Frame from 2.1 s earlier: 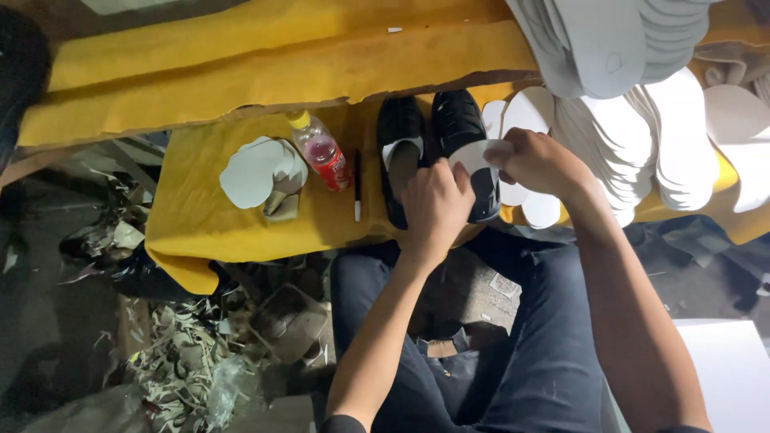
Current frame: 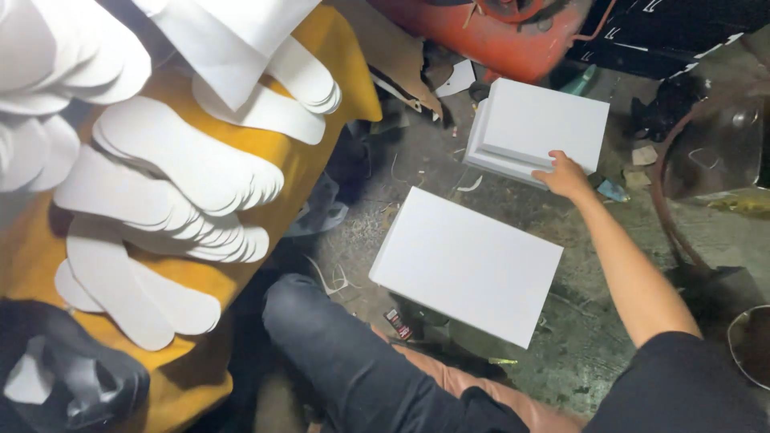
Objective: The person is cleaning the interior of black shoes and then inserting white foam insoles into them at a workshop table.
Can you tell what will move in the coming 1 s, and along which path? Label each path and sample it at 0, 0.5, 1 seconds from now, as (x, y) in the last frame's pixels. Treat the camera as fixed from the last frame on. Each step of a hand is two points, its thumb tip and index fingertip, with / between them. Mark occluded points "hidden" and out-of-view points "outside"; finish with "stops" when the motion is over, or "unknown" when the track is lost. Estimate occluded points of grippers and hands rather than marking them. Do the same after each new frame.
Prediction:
white shoebox: (544, 127) (563, 168) (612, 146)
right hand: (530, 174)/(550, 154) (567, 193)/(563, 202) (630, 183)/(630, 192)

